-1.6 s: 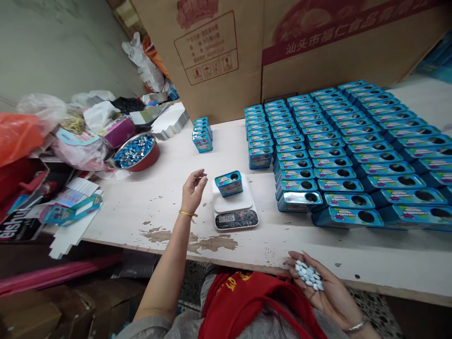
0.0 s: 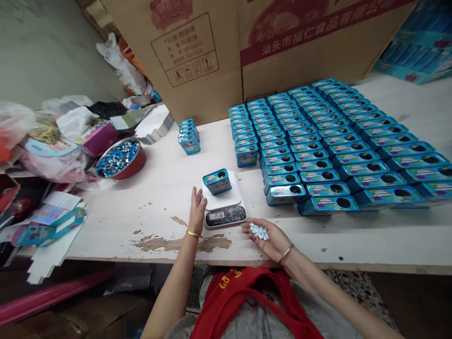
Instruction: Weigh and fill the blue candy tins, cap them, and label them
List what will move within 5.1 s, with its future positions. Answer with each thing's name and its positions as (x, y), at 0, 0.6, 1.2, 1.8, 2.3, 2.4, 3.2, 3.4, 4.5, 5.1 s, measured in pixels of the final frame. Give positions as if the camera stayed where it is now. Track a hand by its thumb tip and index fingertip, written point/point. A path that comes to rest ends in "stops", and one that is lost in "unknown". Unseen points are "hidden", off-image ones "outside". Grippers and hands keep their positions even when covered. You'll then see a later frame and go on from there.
blue candy tin: (217, 182) (217, 182) (196, 171) (213, 179) (213, 179) (213, 179) (210, 178) (209, 177) (219, 170) (243, 160)
handful of pale blue candies: (259, 232) (257, 226) (263, 227) (262, 232) (264, 243) (262, 241) (261, 237) (261, 237) (258, 235) (257, 235)
left hand: (204, 197)/(195, 187) (211, 186)/(197, 167) (196, 181)/(188, 170) (246, 223)/(250, 215) (257, 240)/(260, 237) (250, 230)/(252, 228) (214, 184)/(211, 167) (196, 175)/(193, 162) (222, 176)/(221, 164) (198, 145)/(193, 137)

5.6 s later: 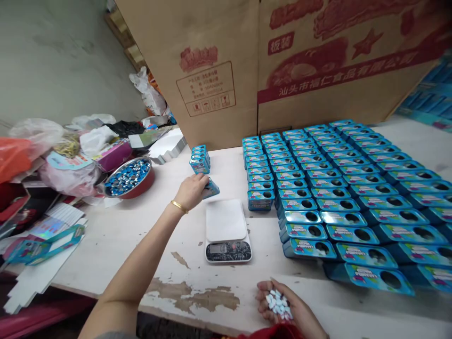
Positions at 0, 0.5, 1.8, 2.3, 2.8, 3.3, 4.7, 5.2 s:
blue candy tin: (209, 188) (264, 210) stops
blue candy tin: (200, 165) (200, 165) (200, 165) (200, 165) (200, 165) (200, 165) (200, 164) (227, 210)
handful of pale blue candies: (278, 304) (286, 306) (277, 291) (276, 284) (271, 281) (270, 282) hidden (277, 290)
left hand: (209, 190)/(209, 187) (255, 256)/(253, 238) (268, 288)/(271, 285) (268, 280)/(272, 278) (230, 223)/(232, 217) (224, 226)/(221, 209) (202, 168)/(203, 165) (228, 210)/(225, 207)
right hand: (268, 280)/(262, 288) (276, 281)/(266, 276) (267, 270)/(262, 262) (266, 263)/(262, 253) (266, 262)/(255, 254) (264, 262)/(253, 256) unknown

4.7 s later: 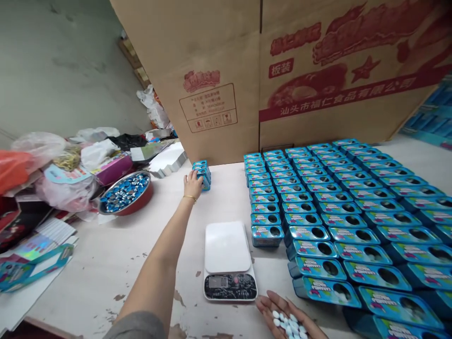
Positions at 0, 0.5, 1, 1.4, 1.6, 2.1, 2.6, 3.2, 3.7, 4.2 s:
blue candy tin: (201, 180) (230, 236) (228, 239) (228, 239) (228, 239) (228, 239) (241, 250) (230, 247) (225, 244) (225, 244)
handful of pale blue candies: hidden outside outside outside outside (276, 315) (258, 278) (272, 297) (297, 333) outside
left hand: (203, 184)/(204, 181) (231, 237)/(228, 233) outside outside outside/(283, 336) (231, 256)/(209, 225) (235, 260)/(243, 250) (231, 255)/(227, 240) (258, 277)/(262, 263) (285, 263)/(285, 263)

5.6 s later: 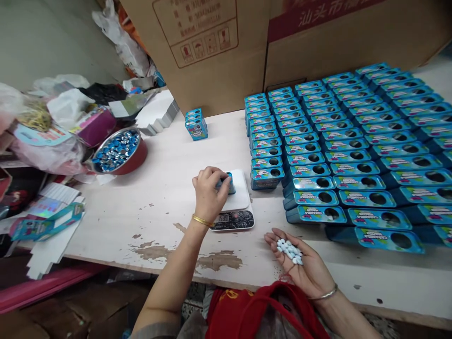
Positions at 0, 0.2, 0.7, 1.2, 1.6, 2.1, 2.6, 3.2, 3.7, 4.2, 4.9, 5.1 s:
blue candy tin: (225, 183) (225, 183) (225, 183) (224, 184) (271, 185) (268, 188) stops
blue candy tin: (197, 129) (197, 129) (197, 129) (197, 129) (197, 129) (195, 126) (227, 180) (222, 185) (222, 185) (221, 185) (223, 202) (223, 203)
handful of pale blue candies: (290, 250) (289, 251) (289, 251) (286, 249) (288, 250) (284, 245) (286, 248) (285, 263) (282, 254) (252, 225) (251, 222) (252, 221)
left hand: (229, 179)/(229, 180) (213, 178)/(213, 173) (202, 182)/(203, 181) (230, 192)/(228, 176) (276, 196)/(276, 175) (197, 127)/(197, 124) (227, 181)/(222, 182) (276, 259)/(277, 254) (273, 251)/(277, 248) (225, 195)/(212, 173) (224, 215)/(231, 215) (221, 214)/(229, 212)
right hand: (283, 238)/(276, 231) (283, 238)/(275, 231) (282, 238)/(276, 231) (280, 236)/(273, 229) (277, 235)/(272, 231) (275, 229)/(268, 227) (278, 234)/(270, 230) (274, 243)/(271, 237) (273, 238)/(268, 231) (249, 209)/(239, 208) (247, 207)/(240, 200) (248, 206)/(243, 200)

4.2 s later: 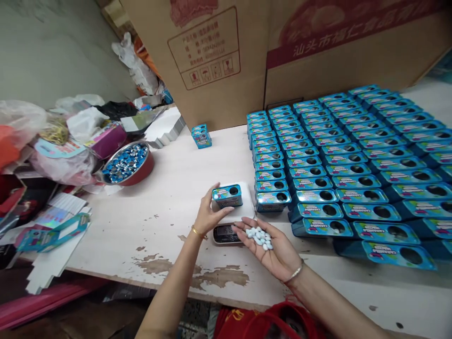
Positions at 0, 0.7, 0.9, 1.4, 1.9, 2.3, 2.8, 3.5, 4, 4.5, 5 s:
blue candy tin: (227, 196) (230, 214) (230, 214) (229, 194) (223, 215) stops
handful of pale blue candies: (259, 237) (258, 234) (259, 233) (282, 240) (279, 257) (279, 276) (281, 277) (285, 272) (294, 277) (297, 295) (298, 305)
left hand: (232, 206)/(219, 185) (232, 226)/(239, 226) (229, 225)/(237, 223) (230, 201)/(225, 188) (209, 179)/(221, 181) (204, 196)/(215, 195) (268, 289)/(272, 266) (257, 244)/(259, 239) (223, 214)/(227, 215) (250, 279)/(250, 265) (278, 286)/(274, 262)
right hand: (256, 221)/(246, 220) (254, 219)/(247, 212) (255, 218)/(249, 211) (278, 227)/(272, 220) (272, 247)/(268, 238) (270, 265)/(263, 258) (276, 260)/(264, 251) (281, 259)/(271, 249) (290, 264)/(280, 252) (291, 277)/(278, 265) (291, 285)/(285, 276)

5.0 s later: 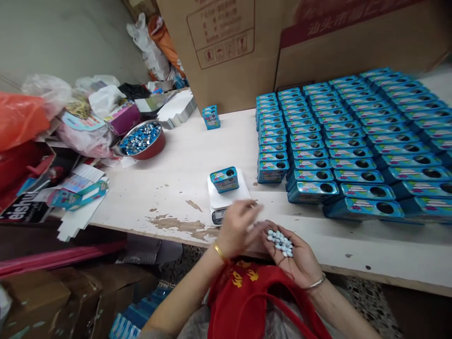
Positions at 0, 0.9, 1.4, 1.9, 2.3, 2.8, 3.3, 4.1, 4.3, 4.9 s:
blue candy tin: (211, 120) (211, 120) (205, 120) (205, 154) (207, 157) (228, 176) (224, 183) (224, 183) (224, 183) (230, 184)
blue candy tin: (210, 109) (210, 109) (204, 110) (208, 143) (206, 149) stops
handful of pale blue candies: (280, 243) hidden hidden hidden (299, 247) (293, 250) (291, 260) (288, 255) (285, 251) (272, 228)
left hand: (265, 222)/(264, 205) (228, 126)/(220, 106) (210, 122)/(207, 106) (209, 155)/(206, 140) (210, 160)/(208, 145) (234, 184)/(233, 164) (285, 255)/(285, 251) (280, 252)/(283, 244) (238, 215)/(241, 211) (229, 189)/(227, 178)

